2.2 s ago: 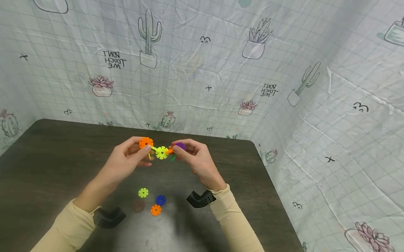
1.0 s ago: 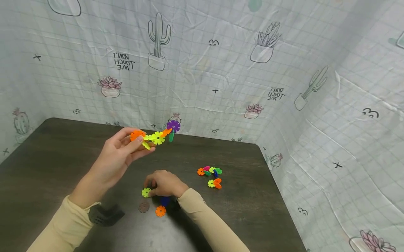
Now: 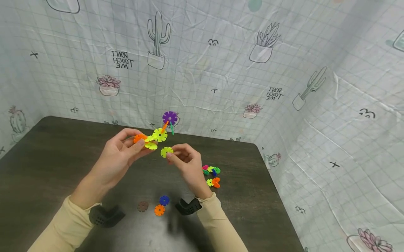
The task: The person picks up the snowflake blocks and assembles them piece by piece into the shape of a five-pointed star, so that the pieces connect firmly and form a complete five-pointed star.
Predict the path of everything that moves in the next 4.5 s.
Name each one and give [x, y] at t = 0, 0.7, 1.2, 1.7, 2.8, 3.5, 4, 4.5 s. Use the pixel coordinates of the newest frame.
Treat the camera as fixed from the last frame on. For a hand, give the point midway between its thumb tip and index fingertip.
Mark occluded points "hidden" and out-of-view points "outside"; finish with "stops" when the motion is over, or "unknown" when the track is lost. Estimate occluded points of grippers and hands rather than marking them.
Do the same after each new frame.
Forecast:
lime snowflake block: [167, 153] [166, 150] [166, 149] [167, 151] [163, 148] [157, 152] stops
left hand: [153, 139] [158, 143] [159, 143] [159, 146] [167, 145] [162, 145] stops
right hand: [175, 152] [177, 149] [177, 149] [176, 151] [173, 149] [194, 154] [204, 171] [207, 173]

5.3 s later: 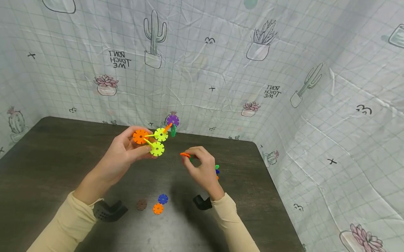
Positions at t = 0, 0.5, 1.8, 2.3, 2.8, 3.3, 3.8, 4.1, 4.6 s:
multicolored snowflake block assembly: [161, 134] [161, 132] [161, 132] [156, 131] [151, 133] [151, 138] [151, 140] [154, 140] [156, 138]
orange, pink and green block cluster: [186, 155] hidden hidden [167, 161] [163, 153] [154, 150] [156, 158] [162, 160] [167, 161]
left hand: [161, 141] [161, 139] [161, 143] [162, 141] [160, 141] [163, 144] [164, 150] [167, 150] [165, 145]
right hand: [190, 155] [182, 166] [179, 170] [183, 162] [181, 161] [186, 157] [183, 157] stops

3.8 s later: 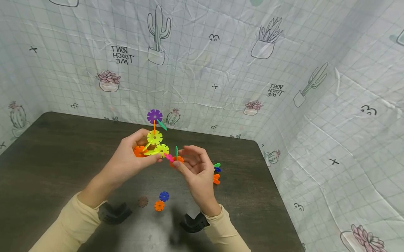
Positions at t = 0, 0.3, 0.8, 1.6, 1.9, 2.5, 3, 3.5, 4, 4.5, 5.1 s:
multicolored snowflake block assembly: [155, 138] [157, 138] [159, 135] [162, 130] [158, 129] [147, 122] [148, 120] [157, 121] [160, 119] [164, 120] [166, 120]
lime snowflake block: [162, 150] [163, 151] [164, 149] [158, 143] [154, 141] [140, 135] [141, 133] [148, 133] [152, 132] [154, 133] [157, 133]
orange, pink and green block cluster: [175, 160] [176, 161] [174, 161] [167, 156] [162, 157] [146, 150] [146, 147] [148, 148] [151, 146] stops
blue snowflake block: [164, 196] [164, 196] [164, 196] [164, 196] [164, 196] [164, 196] [169, 195] [171, 171] [175, 140] [172, 141] [169, 142]
left hand: [168, 148] [170, 148] [168, 143] [177, 146] [174, 144] [161, 140] [161, 142] [165, 141] [167, 143] [169, 144] [170, 144]
right hand: [186, 155] [185, 154] [185, 156] [176, 154] [173, 155] [170, 194] [177, 195] [181, 169] [187, 139] [185, 139] [180, 140]

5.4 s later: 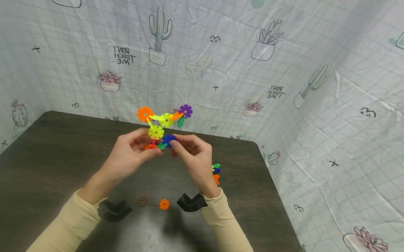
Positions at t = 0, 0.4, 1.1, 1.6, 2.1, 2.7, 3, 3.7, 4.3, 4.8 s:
orange, pink and green block cluster: [153, 146] [153, 146] [149, 144] [142, 144] [136, 143] [137, 143] [137, 142] [139, 141] [139, 139] [141, 138]
blue snowflake block: [169, 141] [168, 141] [169, 143] [165, 144] [159, 147] [159, 146] [160, 146] [163, 146] [164, 144] [165, 141]
lime, green and blue block cluster: [217, 169] [217, 169] [217, 169] [217, 169] [217, 169] [212, 169] [211, 168] [210, 152] hidden [189, 154]
left hand: [170, 144] [169, 143] [170, 140] [165, 139] [162, 139] [161, 138] [162, 138] [164, 137] [164, 135] [167, 135]
right hand: [179, 140] [179, 140] [181, 142] [201, 145] [218, 159] [216, 168] [215, 164] [212, 145] [205, 148] [190, 157]

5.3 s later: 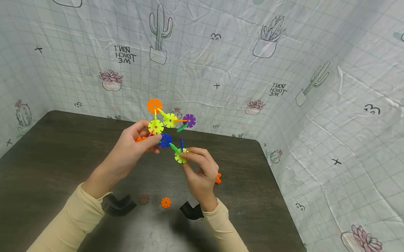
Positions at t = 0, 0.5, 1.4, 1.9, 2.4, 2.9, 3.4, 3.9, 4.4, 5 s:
multicolored snowflake block assembly: [170, 120] [164, 121] [164, 123] [166, 125] [166, 124] [160, 124] [161, 127] [162, 130] [166, 131] [168, 135]
lime snowflake block: [156, 127] [151, 130] [152, 132] [153, 134] [150, 130] [145, 129] [145, 131] [146, 132] [150, 134] [153, 135]
orange, pink and green block cluster: [143, 139] [146, 145] [147, 148] [148, 147] [138, 140] [131, 139] [131, 140] [131, 141] [134, 142] [135, 141]
blue snowflake block: [165, 140] [163, 142] [164, 144] [164, 146] [159, 143] [152, 143] [152, 146] [152, 149] [154, 151] [155, 152]
lime, green and blue block cluster: [180, 152] [179, 148] [179, 149] [178, 151] [172, 153] [164, 152] [163, 158] [161, 161] [163, 165] [163, 166]
orange snowflake block: [165, 202] [165, 202] [165, 202] [165, 202] [165, 202] [165, 203] [167, 203] [182, 156] [177, 151] [187, 149]
left hand: [168, 134] [169, 133] [168, 134] [169, 136] [167, 135] [161, 135] [161, 138] stops
right hand: [188, 155] [190, 153] [193, 148] [190, 149] [190, 150] [173, 195] [177, 203] [185, 158] [185, 151] [192, 144]

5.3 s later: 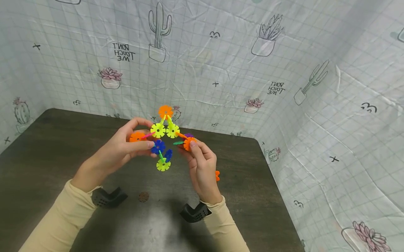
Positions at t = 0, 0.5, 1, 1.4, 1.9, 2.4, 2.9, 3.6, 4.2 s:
multicolored snowflake block assembly: [172, 131] [179, 123] stops
lime snowflake block: [158, 130] [165, 118] [162, 117] [162, 119] [164, 119] stops
orange, pink and green block cluster: [140, 137] [146, 123] [143, 123] [143, 124] [145, 124] [147, 124] [146, 124] [149, 127] [149, 127]
blue snowflake block: [158, 147] [161, 135] [161, 133] [160, 134] [161, 134] [161, 136] [158, 137] [161, 140] [162, 136]
lime, green and blue block cluster: [164, 162] [162, 151] [161, 150] [161, 151] [162, 151] [158, 153] [157, 154] [161, 155] [163, 154]
orange snowflake block: [190, 144] [194, 141] [191, 140] [184, 141] [178, 139] [174, 141] [171, 141] [174, 144] [177, 142]
left hand: [161, 135] [167, 130] [173, 130] [174, 134] [175, 133] [174, 131] [172, 133] [173, 147] [174, 148]
right hand: [195, 141] [200, 139] [197, 139] [191, 142] [185, 140] [182, 142] [178, 144] [182, 147] [184, 144]

